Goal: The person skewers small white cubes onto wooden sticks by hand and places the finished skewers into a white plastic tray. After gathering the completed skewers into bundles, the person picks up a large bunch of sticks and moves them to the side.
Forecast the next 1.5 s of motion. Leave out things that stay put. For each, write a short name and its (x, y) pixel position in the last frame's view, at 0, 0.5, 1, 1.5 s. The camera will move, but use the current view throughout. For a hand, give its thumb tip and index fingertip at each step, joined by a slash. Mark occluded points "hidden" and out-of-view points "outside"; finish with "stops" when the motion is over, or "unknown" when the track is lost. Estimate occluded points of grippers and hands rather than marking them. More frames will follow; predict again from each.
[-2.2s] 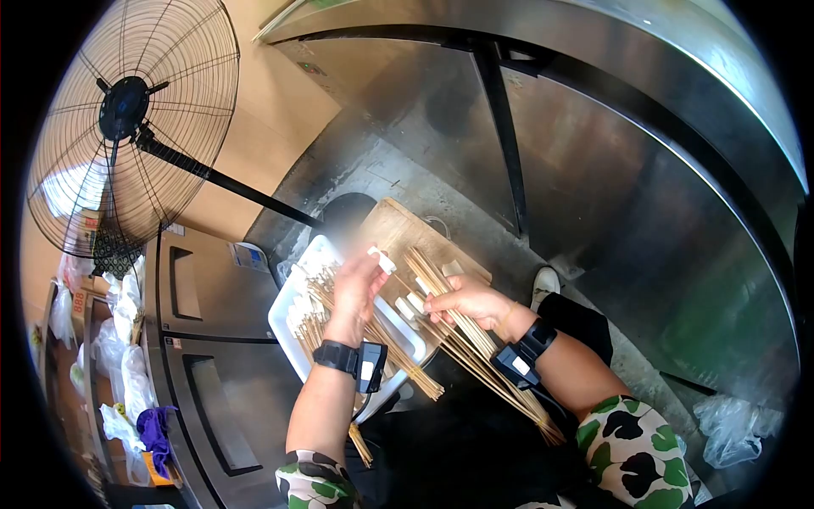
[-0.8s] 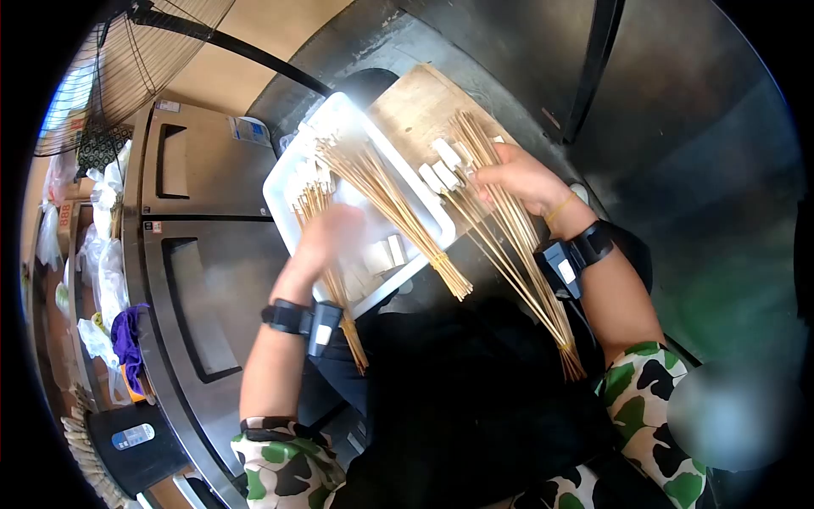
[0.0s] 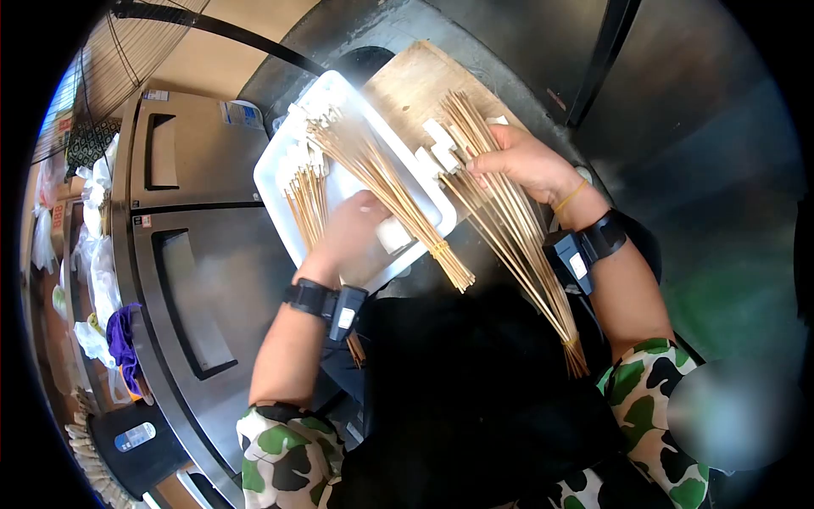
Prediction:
left hand: (392, 218)/(387, 202) (346, 281)/(355, 254) (344, 284)/(356, 250) (371, 242)/(360, 209)

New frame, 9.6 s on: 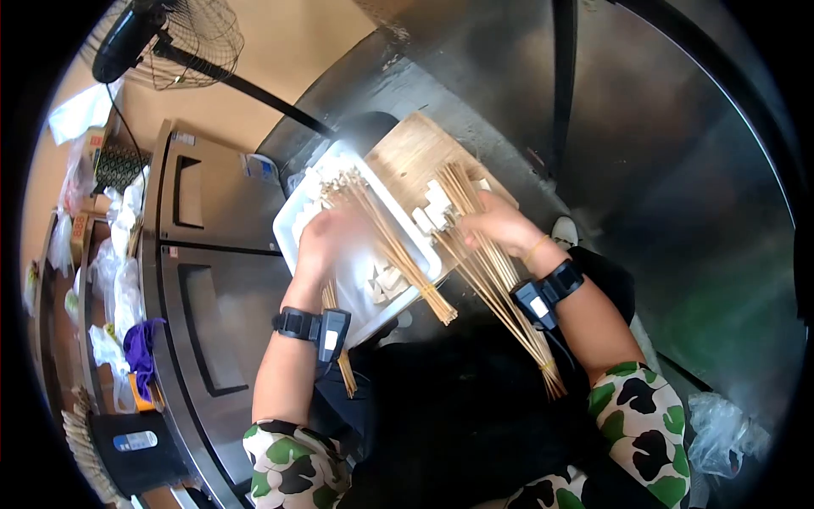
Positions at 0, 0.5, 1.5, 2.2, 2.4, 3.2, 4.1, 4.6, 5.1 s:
small white cube: hidden hidden (405, 172) (411, 170) (411, 172) (429, 181) (434, 193) hidden hidden
left hand: (352, 225)/(356, 218) (373, 270)/(369, 252) (397, 169)/(398, 165) (400, 162)/(401, 156) (401, 164)/(401, 156) (425, 174)/(428, 168) (369, 286)/(367, 273) (351, 268)/(344, 258) (365, 181)/(373, 173)

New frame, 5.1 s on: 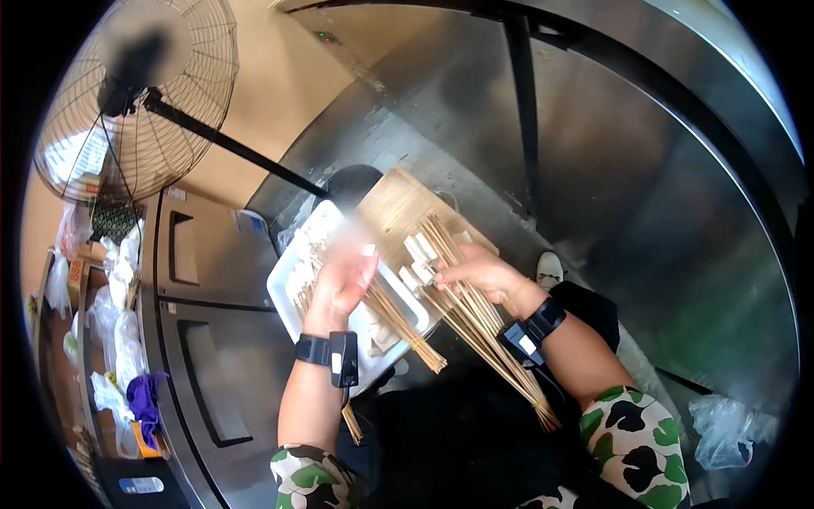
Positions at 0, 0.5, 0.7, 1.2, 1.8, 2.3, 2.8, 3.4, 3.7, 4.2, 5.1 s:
small white cube: (366, 251) (387, 232) (389, 232) (397, 234) (414, 243) (418, 251) hidden hidden hidden hidden hidden
small white cube: hidden hidden hidden hidden hidden hidden hidden hidden (344, 264) (389, 231) (403, 236)
left hand: (351, 244)/(358, 235) (375, 221)/(378, 216) (377, 221)/(379, 216) (387, 226)/(385, 216) (410, 237)/(411, 230) (343, 306)/(344, 298) (370, 333)/(370, 334) (347, 321)/(340, 311) (333, 257)/(338, 244) (383, 221)/(383, 219) (401, 228)/(397, 220)

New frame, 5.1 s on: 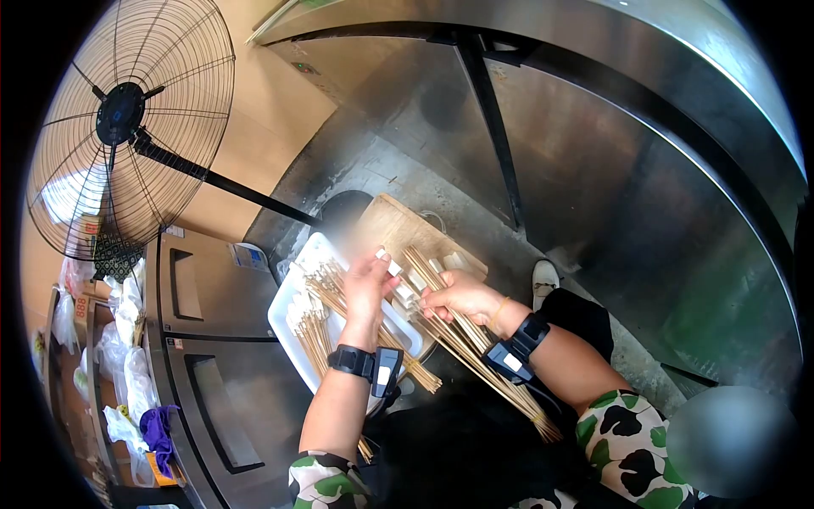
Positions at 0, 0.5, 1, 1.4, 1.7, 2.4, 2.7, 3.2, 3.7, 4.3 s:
small white cube: (389, 263) (398, 272) (414, 283) (414, 282) (415, 278) hidden hidden hidden hidden hidden
small white cube: hidden hidden hidden hidden hidden (372, 261) (379, 257) (388, 262) (400, 266) (404, 275)
left hand: (386, 257)/(383, 249) (391, 272)/(385, 260) (367, 355)/(362, 352) (389, 351)/(387, 340) (348, 355)/(341, 343) (366, 255)/(366, 248) (372, 251)/(372, 242) (384, 257)/(382, 244) (391, 256)/(395, 248) (341, 329)/(343, 325)

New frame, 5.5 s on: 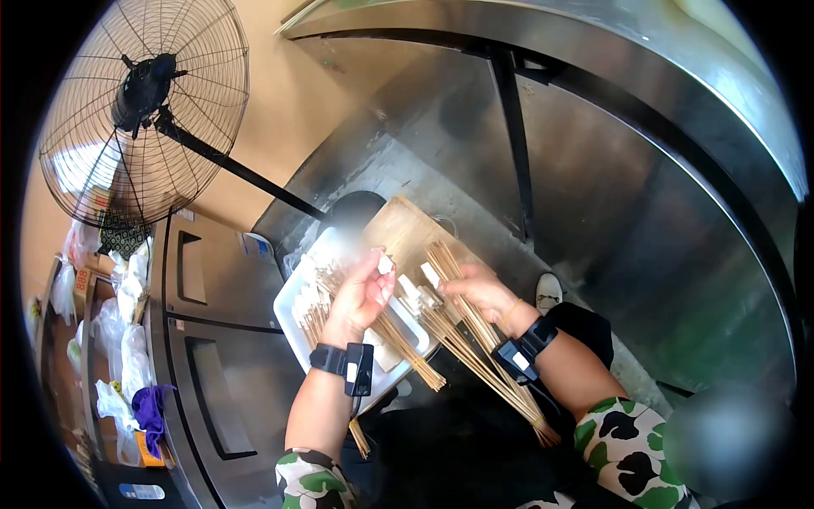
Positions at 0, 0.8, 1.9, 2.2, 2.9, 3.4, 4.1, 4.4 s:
small white cube: (384, 263) (402, 249) (424, 264) (426, 267) (425, 267) (418, 275) hidden hidden
small white cube: hidden hidden hidden hidden (366, 331) (351, 305) (422, 282) (425, 285)
left hand: (375, 257)/(380, 253) (393, 244)/(397, 238) (348, 325)/(346, 318) (372, 336)/(360, 333) (367, 336)/(361, 330) (342, 297)/(352, 288) (426, 290)/(424, 272) (428, 290)/(426, 278)

